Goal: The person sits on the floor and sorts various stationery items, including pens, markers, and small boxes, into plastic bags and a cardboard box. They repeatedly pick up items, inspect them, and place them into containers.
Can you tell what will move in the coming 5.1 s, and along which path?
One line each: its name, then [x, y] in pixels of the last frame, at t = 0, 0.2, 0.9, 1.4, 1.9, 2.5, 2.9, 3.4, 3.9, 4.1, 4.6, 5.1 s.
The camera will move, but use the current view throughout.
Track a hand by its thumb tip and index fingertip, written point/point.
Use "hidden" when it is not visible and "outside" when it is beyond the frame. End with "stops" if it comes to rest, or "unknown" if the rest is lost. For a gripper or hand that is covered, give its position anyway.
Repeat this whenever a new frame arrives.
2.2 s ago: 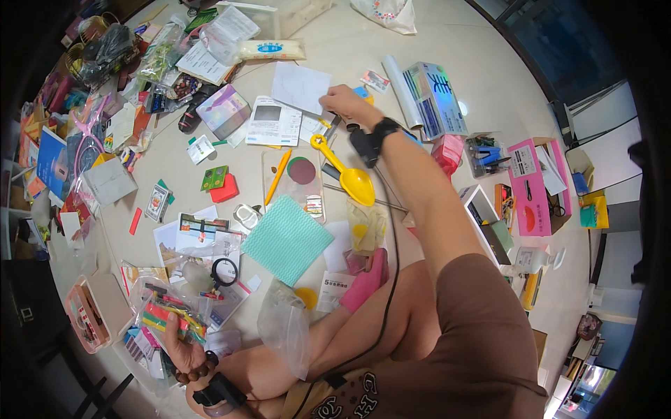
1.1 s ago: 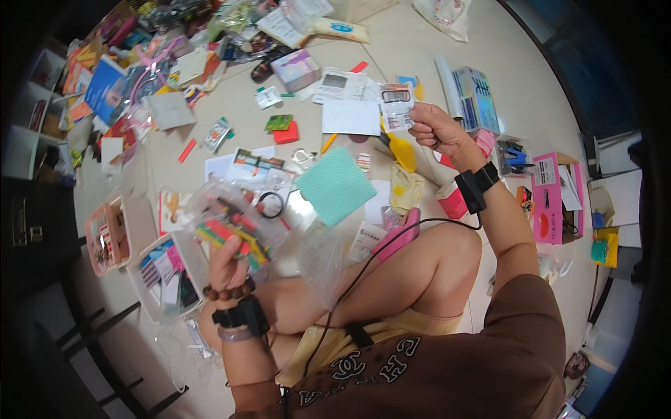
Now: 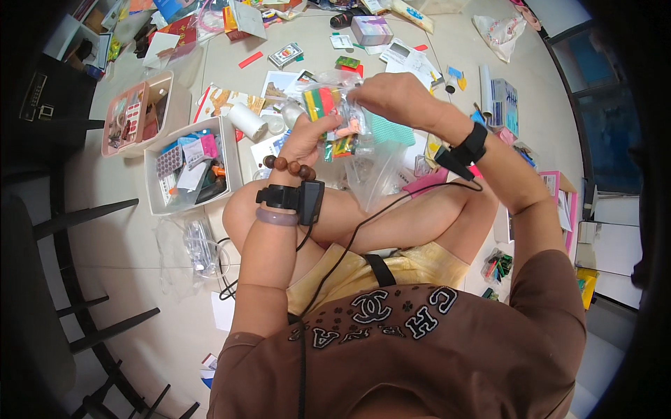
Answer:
clear bag of colorful strips: [330, 115] [326, 112] [335, 114] [309, 107] [291, 103] [268, 116] [232, 130] [210, 113] [256, 111] [263, 102] [278, 104] [286, 107]
small red and white packet: [349, 115] [346, 108] [358, 110] [330, 92] [317, 98] hidden hidden hidden hidden hidden hidden [310, 101]
metal rings with keys: hidden [401, 106] [407, 125] [411, 137] [469, 173] [474, 258] hidden hidden hidden hidden [469, 274] [469, 274]
small blue card pack: hidden hidden [478, 124] [478, 124] [478, 124] [478, 124] [478, 124] [478, 124] [478, 124] [478, 124] [478, 124] [450, 100]
left hand: [339, 115]/[342, 103] [336, 113]/[336, 100] [349, 118]/[345, 107] [319, 101]/[314, 91] [296, 99]/[300, 96] [270, 101]/[274, 97] [220, 128]/[232, 118] [199, 121]/[215, 102] [241, 110]/[255, 100] [245, 102]/[263, 97] [270, 104]/[275, 100] [284, 108]/[286, 102]
right hand: [365, 98]/[357, 89] [380, 86]/[375, 92] [362, 123]/[370, 135] [427, 111]/[388, 105] [469, 141]/[466, 154] [479, 244]/[475, 251] [464, 249]/[465, 249] [468, 256]/[469, 252] [472, 255]/[477, 253] [490, 219]/[488, 217] [485, 142]/[485, 142] [442, 111]/[444, 96]

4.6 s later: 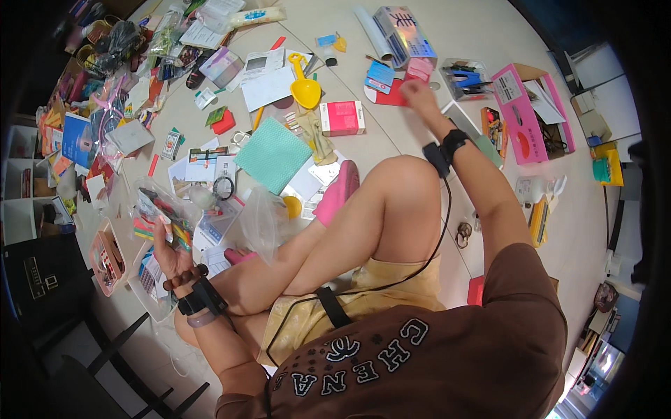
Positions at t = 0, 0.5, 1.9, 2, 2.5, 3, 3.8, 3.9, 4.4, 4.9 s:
clear bag of colorful strips: [164, 218] [168, 218] [169, 220] [169, 219] [171, 216] [172, 216] [207, 209] [211, 205] [164, 223] [160, 223]
small red and white packet: hidden [172, 211] [170, 203] [171, 202] [173, 201] [175, 198] [219, 195] [224, 193] [161, 207] [158, 206]
teal square cloth: [274, 154] [274, 154] [274, 154] [274, 154] [274, 154] [274, 154] [281, 147] [282, 146] [286, 142] [275, 156]
small blue card pack: [380, 76] [330, 75] [355, 77] stops
left hand: [157, 224]/[160, 215] [165, 222]/[167, 212] [169, 216]/[171, 207] [168, 215]/[171, 206] [171, 214]/[173, 205] [173, 211]/[172, 201] [215, 208]/[209, 188] [217, 206]/[212, 186] [161, 216]/[159, 210] [157, 219]/[158, 212]
right hand: [400, 89]/[405, 87] [329, 92]/[325, 74] [312, 85]/[313, 85] [314, 80]/[313, 78] [313, 79]/[324, 83] [313, 84]/[320, 77] [222, 184]/[214, 174] [221, 186]/[213, 174] [293, 116]/[295, 108] [278, 148]/[272, 135]

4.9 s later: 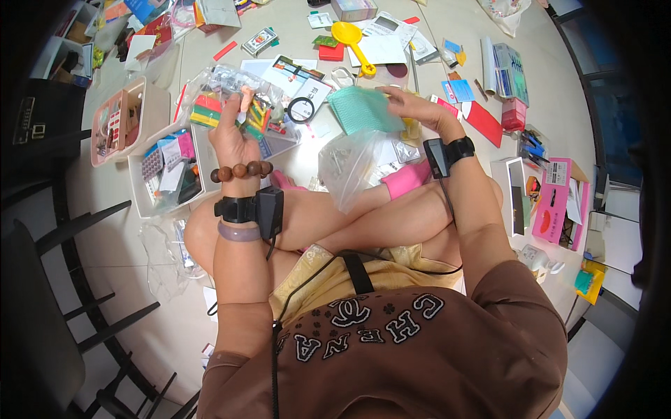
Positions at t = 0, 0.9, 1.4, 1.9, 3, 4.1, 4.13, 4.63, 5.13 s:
clear bag of colorful strips: [229, 105] [224, 109] [198, 97] [198, 97] [241, 97] stops
blue picture card with white back: [381, 49] [381, 49] [381, 49] [381, 49] [374, 50] [448, 58] [449, 56] [472, 58] [473, 57]
small red and white packet: [238, 86] hidden hidden hidden [247, 81] stops
yellow toy shovel: [351, 41] [351, 41] [351, 41] [351, 41] [347, 36] [301, 40] stops
teal square cloth: [365, 110] [518, 209] [512, 355] [474, 372] hidden hidden hidden hidden hidden
left hand: [230, 98]/[230, 92] [229, 105]/[235, 95] [203, 88]/[212, 81] [209, 83]/[216, 78] [242, 87]/[245, 85] stops
right hand: [386, 106]/[377, 92] [527, 218]/[526, 217] [493, 355]/[496, 358] [478, 356]/[476, 359] [373, 53]/[358, 42] [452, 73]/[451, 71] [451, 72]/[450, 71] [462, 71]/[454, 74] [463, 70]/[455, 73]

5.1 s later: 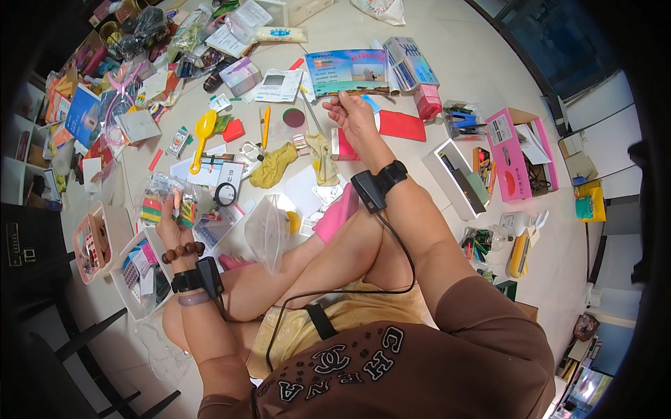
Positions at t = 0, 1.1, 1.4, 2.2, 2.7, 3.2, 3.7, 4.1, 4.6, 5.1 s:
blue picture card with white back: [347, 73] [351, 71] [352, 71] [351, 71] [352, 71] [351, 70] [351, 71] [351, 71] [462, 105] [526, 168]
right hand: [343, 92]/[336, 99] [344, 91]/[339, 98] [345, 91]/[339, 97] [345, 90]/[339, 98] [346, 90]/[339, 98] [345, 90]/[339, 97] [345, 90]/[339, 97] [344, 91]/[337, 99] [453, 119]/[445, 118] [521, 167]/[517, 161]

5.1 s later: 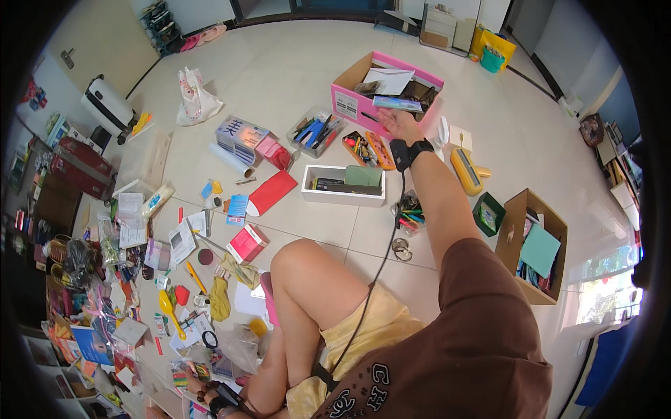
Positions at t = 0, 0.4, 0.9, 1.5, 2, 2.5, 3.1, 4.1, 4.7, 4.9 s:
clear bag of colorful strips: [189, 375] [190, 378] [191, 369] [187, 362] [184, 364] [187, 366] [184, 363] stops
small red and white packet: hidden hidden [189, 359] [182, 351] [179, 353] [181, 353] [185, 353] [179, 349] stops
white printed leaflet: [198, 223] [198, 223] [198, 223] [198, 223] [203, 219] [199, 251] [382, 88] stops
red and white instruction booklet: [181, 242] [181, 242] [181, 242] [181, 242] [181, 242] [181, 242] [181, 242] [182, 257] [197, 297] [194, 287]
left hand: [185, 366]/[190, 367] [185, 368]/[191, 368] [188, 359]/[189, 357] [182, 357]/[179, 356] [181, 358]/[177, 357] [182, 359]/[178, 357] [180, 360]/[181, 356] [181, 357]/[177, 355] stops
right hand: [390, 110]/[384, 109] [373, 140]/[368, 136] [326, 189]/[322, 187] [215, 257]/[220, 256] [211, 221]/[208, 206] [205, 233]/[212, 231] [380, 107]/[377, 107] [192, 254]/[194, 254] [204, 268]/[198, 270] [204, 259]/[196, 260]

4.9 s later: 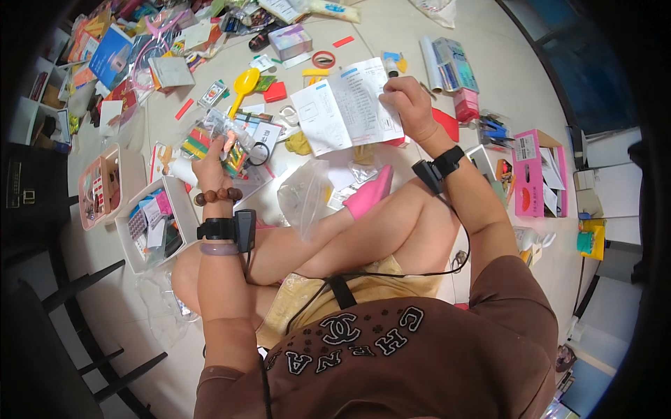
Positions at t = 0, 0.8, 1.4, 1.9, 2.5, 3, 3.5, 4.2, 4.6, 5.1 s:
clear bag of colorful strips: [215, 145] [214, 141] [231, 150] [275, 172] [289, 171] [236, 158] [240, 149] [240, 155] [251, 179] [288, 177]
small red and white packet: [223, 128] [223, 127] [246, 136] [294, 170] [313, 160] [249, 134] [252, 132] [257, 141] [265, 178] [310, 176]
red and white instruction booklet: [347, 107] [430, 150] [434, 186] [395, 169] [351, 179] [352, 166] [375, 152] [367, 154] [370, 175] [343, 174]
left hand: [219, 136]/[214, 132] [220, 135]/[213, 130] [239, 155]/[241, 141] [285, 183]/[294, 157] [305, 174]/[305, 155] [244, 152]/[255, 142] [248, 149]/[255, 138] [252, 160]/[262, 136] [262, 194]/[277, 137] [298, 185]/[300, 153]
right hand: [388, 102]/[387, 96] [432, 184]/[431, 181] [456, 156]/[442, 150] [428, 125]/[419, 113] [382, 158]/[361, 150] [370, 175]/[367, 168] [380, 167]/[375, 165] [389, 168]/[388, 148] [396, 168]/[406, 149] [384, 197]/[377, 183]

